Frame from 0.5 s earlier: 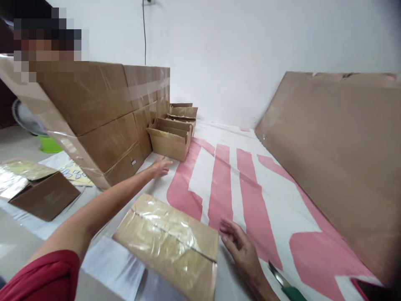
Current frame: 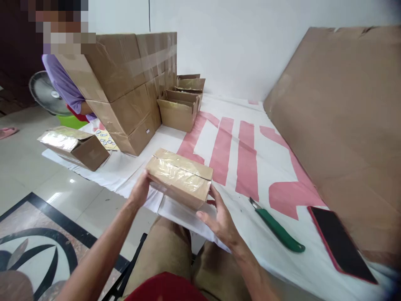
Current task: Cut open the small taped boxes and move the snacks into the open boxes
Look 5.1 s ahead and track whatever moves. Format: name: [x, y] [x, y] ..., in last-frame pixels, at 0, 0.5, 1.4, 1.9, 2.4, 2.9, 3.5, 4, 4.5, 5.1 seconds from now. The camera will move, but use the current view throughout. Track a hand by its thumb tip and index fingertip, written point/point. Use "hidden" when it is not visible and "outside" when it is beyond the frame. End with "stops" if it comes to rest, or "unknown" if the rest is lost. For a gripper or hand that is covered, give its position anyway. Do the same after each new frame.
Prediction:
small taped cardboard box: [179, 177] [200, 187] [212, 190] [203, 188] [211, 188] [214, 189] [211, 197] [213, 197] [212, 191] [216, 197]
green utility knife: [277, 227] [277, 227] [242, 184] [204, 176] [242, 189] [282, 190] [279, 209] hidden hidden [286, 235]
white snack pouch: hidden hidden hidden hidden hidden hidden [212, 191] [212, 191] [198, 187] [253, 195]
left hand: [143, 166]/[154, 164] [172, 190]/[172, 177] [182, 169]/[182, 158] [181, 171]/[185, 160] [180, 172]/[183, 162] [180, 177]/[180, 171] [168, 189]/[173, 197] [197, 196]/[201, 201] [191, 195]/[186, 180] [196, 186]/[194, 152]
right hand: [202, 212]/[211, 184] [247, 222]/[247, 204] [240, 186]/[228, 177] [213, 181]/[213, 182] [247, 192]/[259, 199] [277, 194]/[274, 205] [283, 216]/[281, 209] [230, 197]/[215, 197] [214, 187]/[212, 186] [272, 167]/[275, 172]

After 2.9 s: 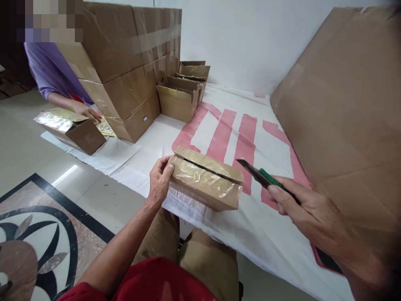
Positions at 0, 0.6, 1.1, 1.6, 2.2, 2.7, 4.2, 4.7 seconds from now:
green utility knife: [269, 180] [269, 201] hidden hidden [270, 221] stops
white snack pouch: hidden [198, 175] [198, 175] [188, 173] [218, 166] [215, 152] [176, 113] [172, 112]
left hand: [171, 162]/[173, 158] [156, 171]/[161, 180] [186, 181]/[190, 187] [180, 180]/[177, 166] [175, 164]/[180, 133] [170, 147]/[170, 143] [170, 117]/[164, 112] [162, 165]/[169, 154]
right hand: [263, 182]/[260, 193] [271, 207]/[270, 201] [217, 183]/[203, 183] [205, 175]/[203, 174] [250, 145]/[253, 151] [259, 173]/[257, 129] [181, 112]/[183, 114] [243, 170]/[237, 161]

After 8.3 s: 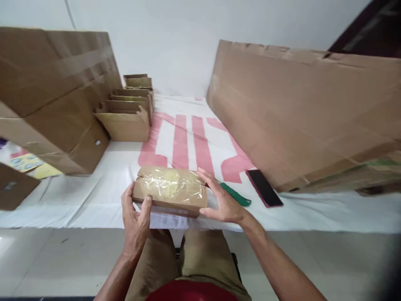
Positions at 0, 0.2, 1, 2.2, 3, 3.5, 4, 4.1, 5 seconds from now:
small taped cardboard box: [170, 191] [179, 193] [186, 192] [188, 194] [185, 195] [186, 196] [187, 193] [188, 193] [188, 202]
green utility knife: [234, 195] [234, 195] hidden [226, 182] [181, 181] [184, 182] [231, 184] [244, 184] [241, 209]
left hand: [149, 196]/[134, 183] [158, 195]/[143, 183] [157, 195]/[151, 187] [149, 186]/[145, 170] [151, 189]/[149, 172] [152, 190]/[160, 181] [151, 189]/[159, 181] [152, 189]/[160, 181] [138, 218]/[149, 213]
right hand: [201, 212]/[197, 174] [226, 211]/[226, 185] [220, 187]/[215, 181] [232, 185]/[228, 177] [189, 181]/[186, 179] [193, 184]/[193, 183] [229, 185]/[234, 180] [251, 186]/[248, 182] [205, 191]/[198, 180]

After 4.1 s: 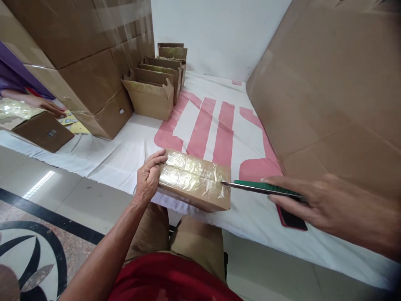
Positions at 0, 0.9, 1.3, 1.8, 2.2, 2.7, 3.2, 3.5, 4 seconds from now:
small taped cardboard box: [193, 180] [191, 185] [198, 181] [198, 185] [197, 182] [197, 177] [196, 178] [203, 177] [203, 177]
green utility knife: [263, 188] [246, 207] stops
red rice cracker bag: hidden [190, 183] [190, 183] [183, 177] [188, 175] [196, 166] [247, 131] [227, 168] hidden
left hand: [158, 165]/[168, 160] [137, 188]/[149, 186] [159, 187]/[174, 182] [168, 184]/[170, 174] [166, 184]/[159, 156] [171, 195]/[184, 175] [176, 195]/[191, 189] [196, 210]/[178, 179] [104, 164]/[138, 134]
right hand: [273, 193]/[269, 188] [213, 184]/[208, 169] [220, 146]/[217, 154] [202, 186]/[201, 187] [204, 172]/[200, 178] [216, 167]/[214, 166] [277, 146]/[271, 147] [261, 129]/[257, 132] [266, 126]/[232, 102]

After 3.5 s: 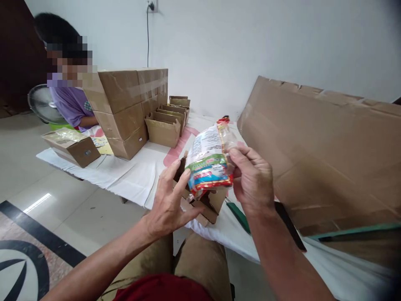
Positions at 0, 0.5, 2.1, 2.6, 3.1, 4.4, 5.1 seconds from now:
small taped cardboard box: [204, 201] [204, 201] [204, 201] [204, 201] [204, 195] [163, 135] [161, 130]
red rice cracker bag: [210, 159] [181, 144] [160, 140] [159, 137] [159, 137] hidden hidden
left hand: [199, 202]/[190, 171] [160, 159]/[167, 151] [150, 144]/[145, 140] [161, 169]/[165, 158] [179, 179]/[175, 171] [167, 144]/[153, 140] [119, 150]/[101, 137]
right hand: [227, 149]/[228, 152] [224, 147]/[216, 138] unknown

